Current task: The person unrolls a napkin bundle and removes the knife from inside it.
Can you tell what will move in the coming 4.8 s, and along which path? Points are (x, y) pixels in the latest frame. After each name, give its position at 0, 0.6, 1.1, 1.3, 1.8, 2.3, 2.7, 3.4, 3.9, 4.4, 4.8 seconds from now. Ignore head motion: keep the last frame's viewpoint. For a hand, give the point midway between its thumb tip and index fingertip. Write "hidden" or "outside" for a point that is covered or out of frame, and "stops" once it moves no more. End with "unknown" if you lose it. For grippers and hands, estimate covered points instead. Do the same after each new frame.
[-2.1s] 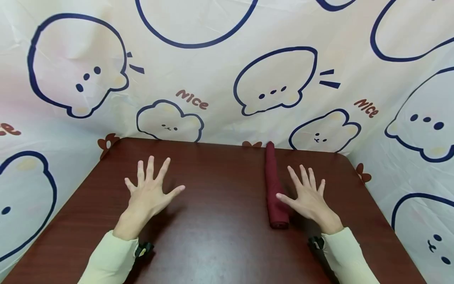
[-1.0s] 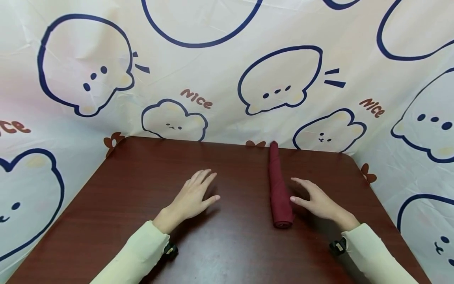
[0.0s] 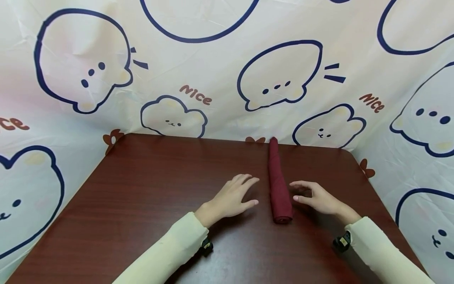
dark red cloth napkin: (278, 182) (278, 182) (278, 182) (279, 181) (278, 181) (275, 182) (272, 180) (267, 182) stops
left hand: (254, 190) (268, 193) (280, 199) (284, 203) (280, 206) (274, 206) (270, 207) (267, 208) (264, 208) (263, 206) (271, 199)
right hand: (287, 191) (289, 192) (289, 194) (288, 194) (286, 202) (281, 210) stops

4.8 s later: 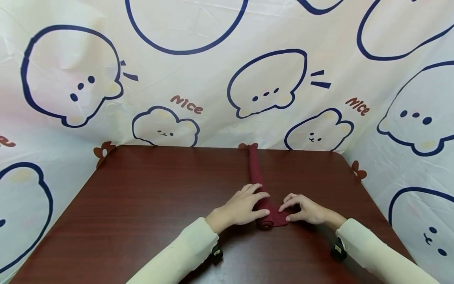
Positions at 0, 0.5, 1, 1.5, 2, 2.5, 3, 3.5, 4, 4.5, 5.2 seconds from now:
dark red cloth napkin: (258, 185) (258, 186) (257, 185) (254, 185) (250, 188) (246, 190) stops
left hand: (265, 204) (271, 209) (268, 210) (262, 212) (253, 211) (242, 211) (241, 211) (243, 204) (253, 202) (253, 207) (247, 208)

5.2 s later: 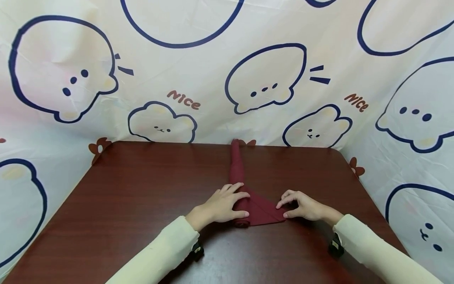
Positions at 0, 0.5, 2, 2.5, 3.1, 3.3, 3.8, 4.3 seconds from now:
dark red cloth napkin: (243, 190) (242, 190) (238, 192) (239, 192) (238, 191) (238, 191) (236, 193) (233, 194)
left hand: (245, 205) (242, 204) (228, 204) (234, 198) (241, 206) (238, 206) (228, 206) (219, 204)

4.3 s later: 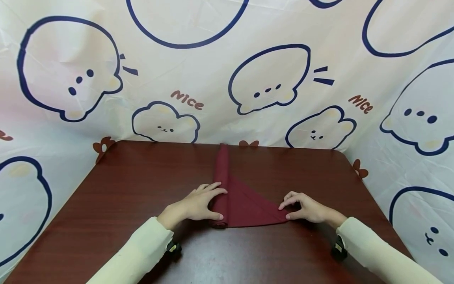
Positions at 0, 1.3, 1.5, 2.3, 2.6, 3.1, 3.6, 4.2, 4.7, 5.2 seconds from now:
dark red cloth napkin: (236, 195) (235, 195) (234, 195) (231, 195) (230, 195) (228, 194) stops
left hand: (221, 205) (230, 205) (227, 207) (215, 206) (212, 205) (207, 204) (202, 204) (205, 200) (218, 206) (212, 207)

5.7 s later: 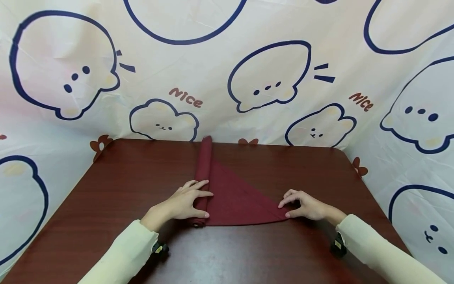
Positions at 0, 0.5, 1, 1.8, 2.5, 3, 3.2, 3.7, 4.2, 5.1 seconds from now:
dark red cloth napkin: (223, 192) (222, 192) (220, 193) (218, 193) (220, 193) (220, 193) (219, 193) (217, 193) (214, 194) (211, 194)
left hand: (206, 205) (202, 204) (196, 204) unknown

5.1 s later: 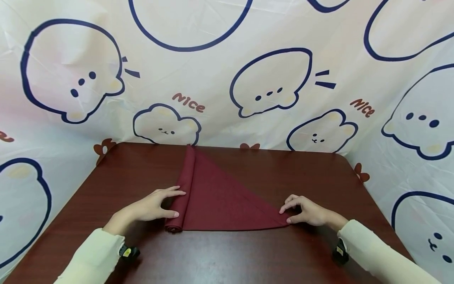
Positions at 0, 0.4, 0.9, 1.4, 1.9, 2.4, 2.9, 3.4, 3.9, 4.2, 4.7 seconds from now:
left hand: (178, 203) (178, 203) (178, 202) (179, 198) (189, 196) (193, 203) (188, 204) (181, 203) (175, 201) (172, 201) (180, 202)

